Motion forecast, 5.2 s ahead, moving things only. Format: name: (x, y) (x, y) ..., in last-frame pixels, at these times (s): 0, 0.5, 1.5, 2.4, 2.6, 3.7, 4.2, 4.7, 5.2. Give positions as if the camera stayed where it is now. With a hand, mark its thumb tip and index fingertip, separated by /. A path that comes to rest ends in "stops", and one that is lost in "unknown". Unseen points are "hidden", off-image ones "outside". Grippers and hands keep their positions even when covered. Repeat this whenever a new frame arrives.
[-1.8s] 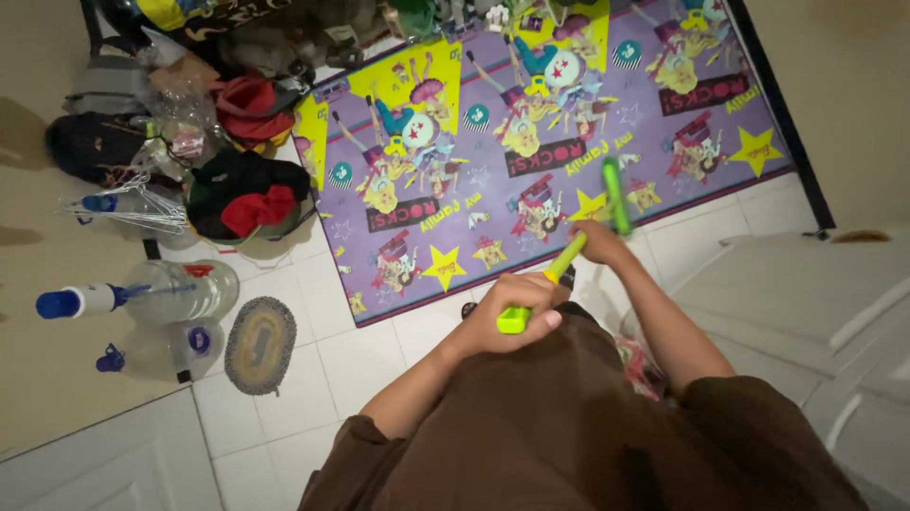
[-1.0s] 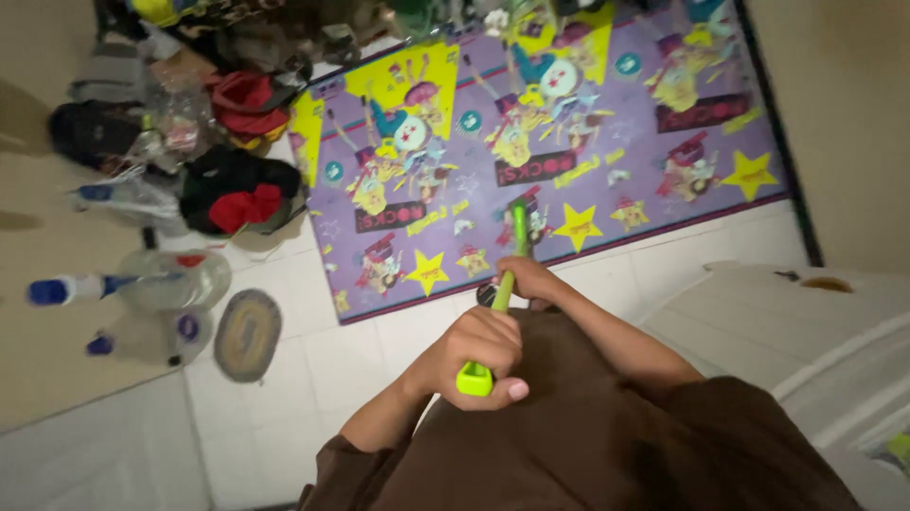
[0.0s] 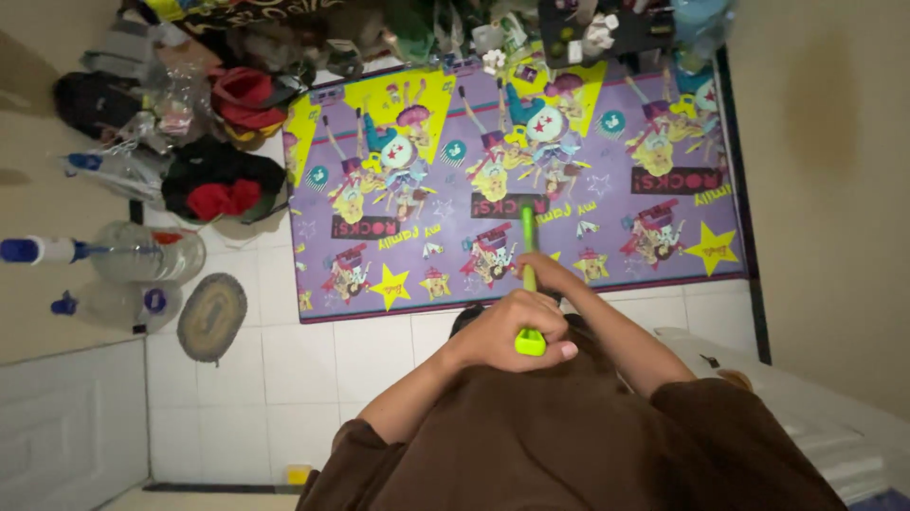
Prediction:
green long-handled broom: (529, 270) (505, 274) (608, 210) (716, 187) (750, 159) (709, 141) (830, 86) (808, 41) (749, 100)
left hand: (571, 350)/(530, 341) (513, 378)/(470, 359) (715, 248)/(686, 246) (773, 219)/(734, 214) (816, 163)/(779, 168) (880, 180)/(828, 154) outside outside outside
right hand: (521, 270)/(522, 274) (502, 280)/(507, 278) (576, 223)/(575, 230) (685, 208)/(688, 204) (710, 181)/(716, 181) (654, 180)/(660, 181) (748, 131)/(758, 129) (733, 87)/(731, 96) (673, 146)/(678, 152)

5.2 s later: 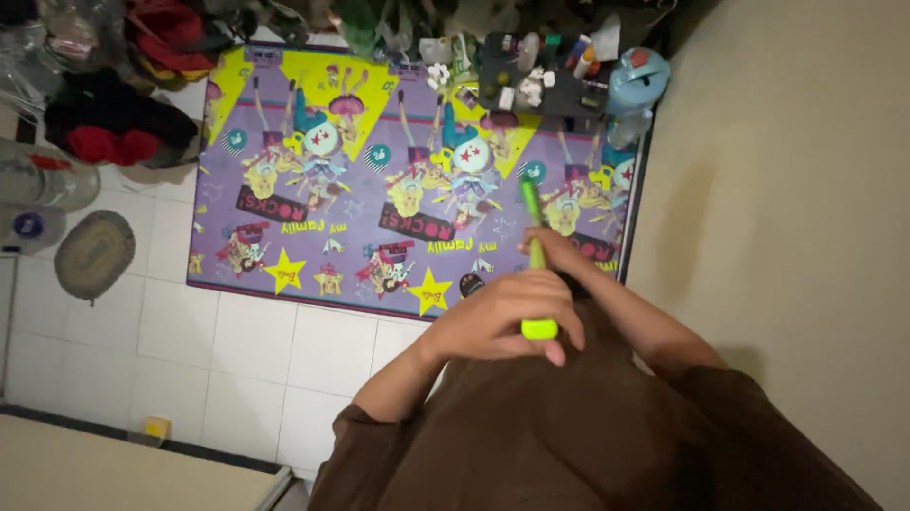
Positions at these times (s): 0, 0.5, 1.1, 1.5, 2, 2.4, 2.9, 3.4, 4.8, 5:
green long-handled broom: (536, 251) (600, 190) (593, 151) (536, 178) (568, 145) (590, 87) (420, 122) (432, 108) (368, 96) (371, 89)
left hand: (567, 366)/(574, 339) (588, 171)/(606, 150) (677, 137)/(696, 121) (572, 188)/(591, 167) (542, 91)/(562, 83) (621, 47)/(643, 40) (493, 80)/(511, 69) (349, 5)/(363, 5) outside outside
right hand: (523, 241)/(527, 247) (587, 206)/(591, 201) (554, 154)/(542, 147) (566, 168)/(563, 169) (559, 169)/(556, 165) (500, 144)/(488, 119) (354, 156)/(349, 141) (445, 139)/(444, 138) (399, 126)/(406, 134) (398, 123)/(405, 127)

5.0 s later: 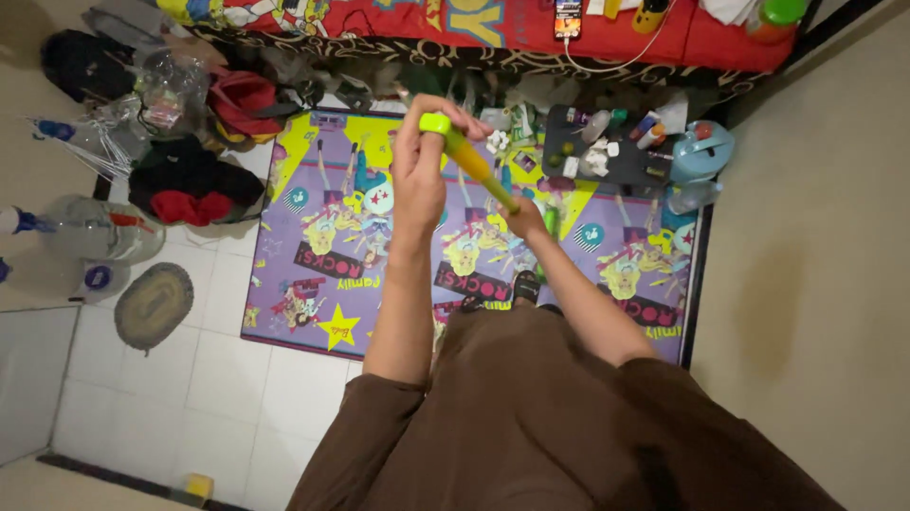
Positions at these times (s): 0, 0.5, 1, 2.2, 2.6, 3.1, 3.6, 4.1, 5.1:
green long-handled broom: (505, 199) (449, 203) (391, 197) (335, 167) (348, 156) (334, 157) (235, 159) (257, 143) (128, 140)
left hand: (446, 130)/(462, 125) (541, 168)/(552, 158) (336, 162)/(352, 148) (273, 155)/(277, 126) (212, 87)/(213, 63) (204, 59)/(237, 49) (194, 123)/(204, 108) (62, 56)/(103, 56) outside
right hand: (496, 209)/(500, 212) (441, 198)/(440, 173) (412, 190)/(411, 180) (371, 166)/(353, 154) (382, 180)/(395, 183) (366, 181)/(376, 179) (271, 178)/(279, 172) (314, 160)/(325, 161) (201, 157)/(211, 154)

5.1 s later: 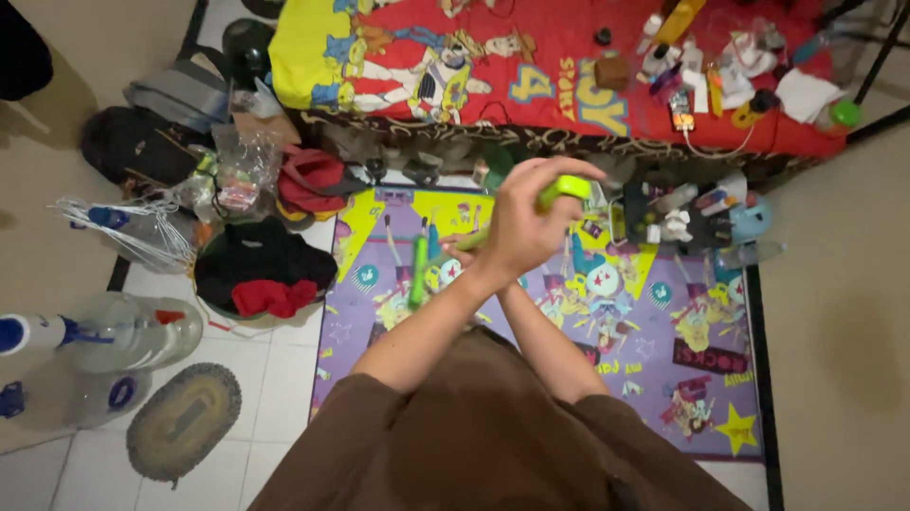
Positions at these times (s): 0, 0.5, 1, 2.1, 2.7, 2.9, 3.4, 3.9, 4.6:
green long-handled broom: (472, 241) (467, 222) (429, 243) (449, 263) (548, 260) (551, 272) (508, 282) (504, 300) (640, 305)
left hand: (573, 198)/(593, 176) (446, 141)/(473, 113) (521, 206)/(537, 194) (429, 211)/(444, 218) (563, 206)/(579, 212) (606, 229)/(620, 232) (655, 280)/(660, 281) (627, 291)/(635, 294) (712, 258)/(728, 261)
right hand: (442, 249)/(441, 244) (452, 241)/(453, 239) (382, 204)/(381, 196) (452, 249)/(458, 229) (524, 273)/(527, 269) (513, 277)/(517, 273) (475, 277)/(474, 271) (478, 290)/(472, 280) (587, 298)/(578, 285)

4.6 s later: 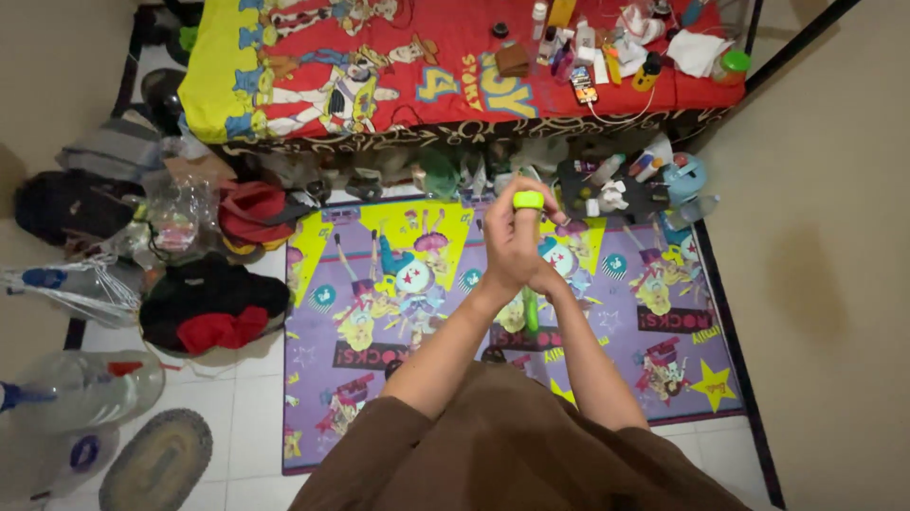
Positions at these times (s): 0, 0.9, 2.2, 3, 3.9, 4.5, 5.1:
green long-handled broom: (530, 270) (532, 295) (654, 265) (760, 269) (806, 293) outside outside
left hand: (530, 203)/(545, 204) (661, 280)/(673, 277) (781, 235)/(793, 235) (908, 210)/outside outside outside outside
right hand: (507, 278)/(499, 268) (504, 304)/(501, 291) (604, 257)/(585, 255) (675, 263)/(678, 233) (705, 285)/(698, 270) (881, 261)/(852, 241) (831, 319)/(822, 305)

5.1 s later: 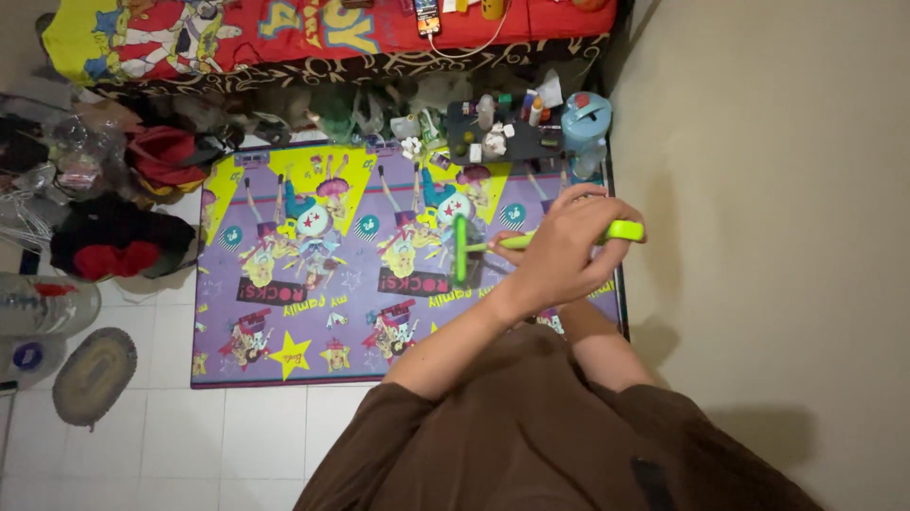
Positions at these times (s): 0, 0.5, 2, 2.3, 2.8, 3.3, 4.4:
green long-handled broom: (513, 243) (565, 236) (528, 236) (568, 208) (582, 167) (645, 215) (682, 210)
left hand: (626, 238)/(634, 226) (565, 215)/(587, 210) (587, 240)/(594, 233) (614, 191)/(617, 194) (724, 143)/(701, 149) outside/(874, 187) outside
right hand: (500, 251)/(498, 238) (543, 235)/(539, 205) (523, 237)/(511, 237) (528, 225)/(509, 223) (592, 194)/(547, 178) (587, 243)/(582, 238) (622, 243)/(619, 244)

